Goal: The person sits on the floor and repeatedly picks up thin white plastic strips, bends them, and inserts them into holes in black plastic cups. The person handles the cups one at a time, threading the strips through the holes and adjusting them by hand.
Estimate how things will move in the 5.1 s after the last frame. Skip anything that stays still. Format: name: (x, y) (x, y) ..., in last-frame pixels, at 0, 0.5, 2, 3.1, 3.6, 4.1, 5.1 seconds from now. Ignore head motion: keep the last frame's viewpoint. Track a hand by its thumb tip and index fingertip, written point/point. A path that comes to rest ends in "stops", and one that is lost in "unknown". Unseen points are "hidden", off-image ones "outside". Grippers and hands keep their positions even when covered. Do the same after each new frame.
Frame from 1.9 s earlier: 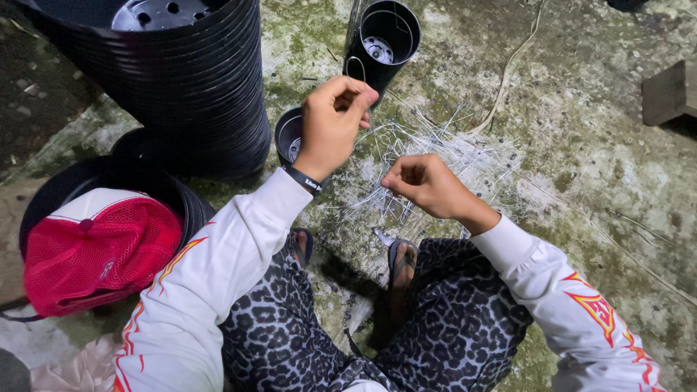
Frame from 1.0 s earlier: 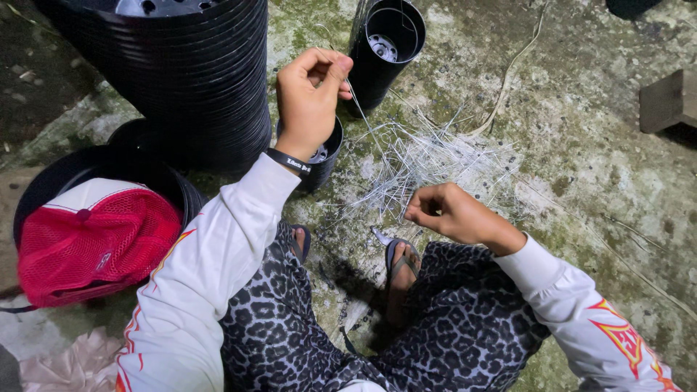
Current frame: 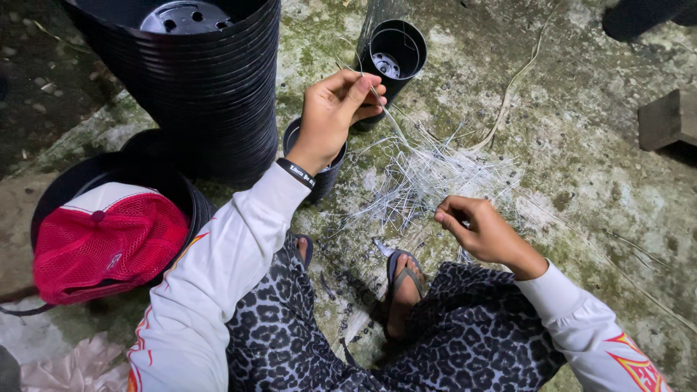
thin white wire hanger: (403, 139) (398, 144) (418, 157) (420, 167) (397, 167) (383, 147) (416, 163)
left hand: (365, 82)/(376, 83) (339, 52)/(352, 58) (421, 146)/(424, 140) (410, 164)/(417, 152) (397, 134)/(401, 122) (380, 115)/(383, 99) (410, 146)/(418, 127)
right hand: (435, 217)/(441, 221) (447, 215)/(447, 225) (415, 170)/(420, 164) (423, 177)/(422, 168) (404, 210)/(404, 214) (401, 220)/(399, 223) (425, 183)/(420, 175)

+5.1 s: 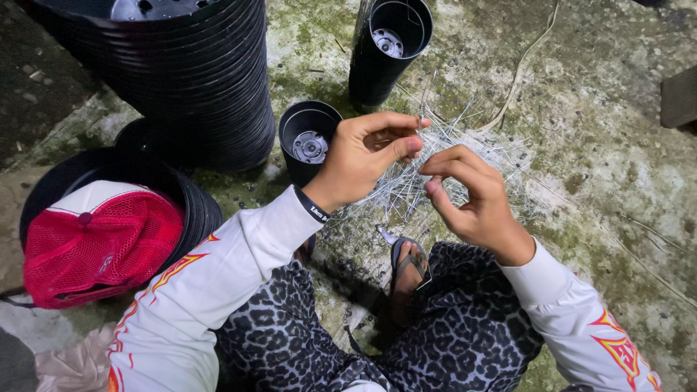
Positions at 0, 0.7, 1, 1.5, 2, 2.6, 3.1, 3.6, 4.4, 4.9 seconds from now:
thin white wire hanger: (420, 161) (418, 165) (419, 168) (426, 152) (419, 161) (424, 161) (422, 170) (422, 169) (424, 144) (425, 153)
left hand: (414, 144)/(423, 122) (410, 151)/(418, 135) (406, 147)/(412, 135) (403, 138)/(407, 135) (411, 145)/(410, 144) (411, 161)/(408, 155) (415, 178)/(409, 167) (417, 175)/(412, 167) (423, 150)/(429, 130) (424, 160)/(428, 136)
right hand: (430, 183)/(425, 174) (420, 193)/(421, 191) (429, 189)/(427, 188) (434, 175)/(438, 178) (421, 175)/(422, 180) (435, 169)/(441, 139) (426, 170)/(435, 170) (423, 171)/(431, 169) (429, 149)/(429, 134) (429, 148)/(428, 149)

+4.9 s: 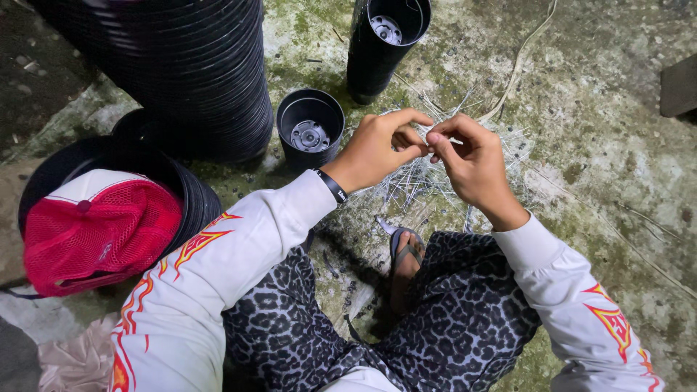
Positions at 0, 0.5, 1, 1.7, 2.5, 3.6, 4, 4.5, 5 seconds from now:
thin white wire hanger: (427, 142) (441, 131) (459, 125) (474, 120) (498, 169) (478, 163) (490, 170) (504, 180) (530, 198)
small black plastic pot: (310, 123) (310, 123) (310, 123) (310, 123) (310, 123) (310, 123) (311, 126) (344, 169) (395, 305)
left hand: (426, 148)/(431, 124) (417, 139)/(411, 121) (368, 123)/(363, 128) (374, 109)/(377, 111) (385, 172)/(393, 184) (352, 152)/(345, 148) (326, 150)/(323, 153) (332, 192)/(343, 186) (372, 335)/(383, 323)
right hand: (431, 136)/(430, 137) (464, 124)/(460, 124) (574, 105)/(568, 111) (574, 110)/(563, 115) (578, 117)/(568, 121) (538, 113)/(533, 117) (545, 108)/(540, 116) outside outside/(677, 120)

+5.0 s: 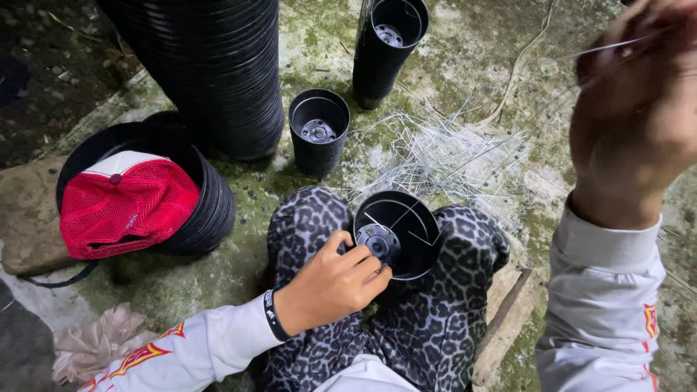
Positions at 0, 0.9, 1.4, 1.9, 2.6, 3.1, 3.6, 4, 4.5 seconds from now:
thin white wire hanger: (512, 136) (491, 145) (489, 149) (447, 188) (434, 188) (432, 189) (373, 147) (369, 147) (381, 149)
small black plastic pot: (395, 235) (404, 221) (402, 220) (399, 220) (391, 227) (387, 228) (359, 227) stops
left hand: (376, 282)/(386, 272) (387, 274)/(397, 259) (359, 200)/(367, 194) (362, 194)/(371, 183) (336, 197)/(344, 189) (339, 201)/(345, 194) (323, 177)/(328, 172) stops
right hand: (650, 47)/(627, 51) (680, 70)/(628, 45) outside/(617, 42) (448, 209)/(466, 188) (449, 207)/(442, 200) (447, 210)/(440, 203) (425, 233)/(420, 221) (422, 236)/(418, 222) (422, 239)/(419, 225)

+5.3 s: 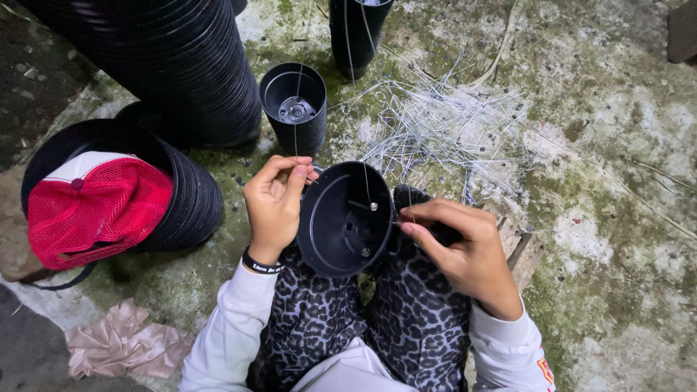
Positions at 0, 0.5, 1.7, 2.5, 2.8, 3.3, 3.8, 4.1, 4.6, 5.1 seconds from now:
thin white wire hanger: (359, 136) (385, 155) (403, 155) (409, 158) (413, 157) (425, 144) (378, 101) (392, 103) stops
small black plastic pot: (345, 219) (364, 219) (368, 215) (368, 218) (368, 218) (369, 218) (365, 203) (368, 203) stops
left hand: (304, 168)/(310, 161) (314, 182)/(317, 176) (321, 184)/(323, 176) (321, 185)/(323, 177) (320, 186)/(322, 179) (304, 181)/(309, 174) (325, 192)/(328, 182) (347, 191)/(349, 179) (349, 189)/(352, 177) (359, 210)/(358, 197)
right hand: (408, 227)/(407, 212) (423, 211)/(418, 197) (411, 198)/(420, 173) (400, 192)/(419, 188) (411, 191)/(422, 192) (384, 223)/(403, 211) (385, 233)/(374, 205) (403, 216)/(402, 197) (400, 214)/(398, 195) (397, 229)/(389, 211)

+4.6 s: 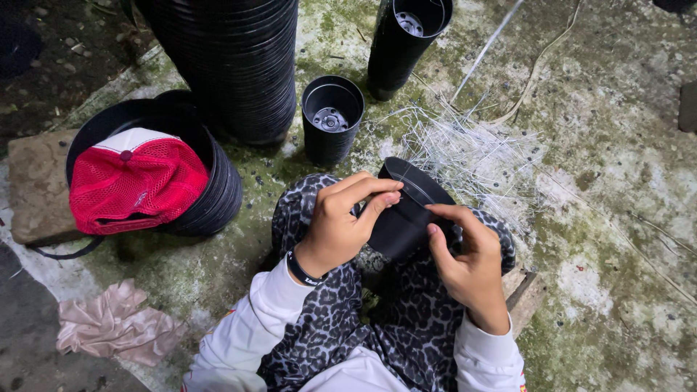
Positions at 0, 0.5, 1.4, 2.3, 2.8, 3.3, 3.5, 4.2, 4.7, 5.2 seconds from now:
thin white wire hanger: (438, 125) (442, 125) (404, 130) (423, 137) (430, 142) (437, 142) (439, 142) (453, 150) (430, 107) (478, 103)
small black plastic pot: (407, 209) (408, 213) (406, 213) (405, 217) (404, 218) (406, 217) (403, 217) (411, 220) (406, 212) (402, 174)
left hand: (393, 194)/(398, 184) (396, 216)/(397, 203) (383, 240)/(381, 234) (409, 248)/(400, 242) (417, 244)/(416, 236) (415, 233)/(412, 228) (414, 234)/(409, 230) (395, 261)/(385, 235) (381, 242)/(372, 228) (377, 218)/(375, 202)
right hand: (430, 227)/(431, 209) (425, 240)/(421, 222) (420, 258)/(408, 240) (418, 247)/(418, 238) (416, 244)/(420, 241) (404, 262)/(409, 249) (412, 267)/(406, 251) (414, 270)/(418, 261) (424, 257)/(426, 251) (443, 231)/(444, 234)

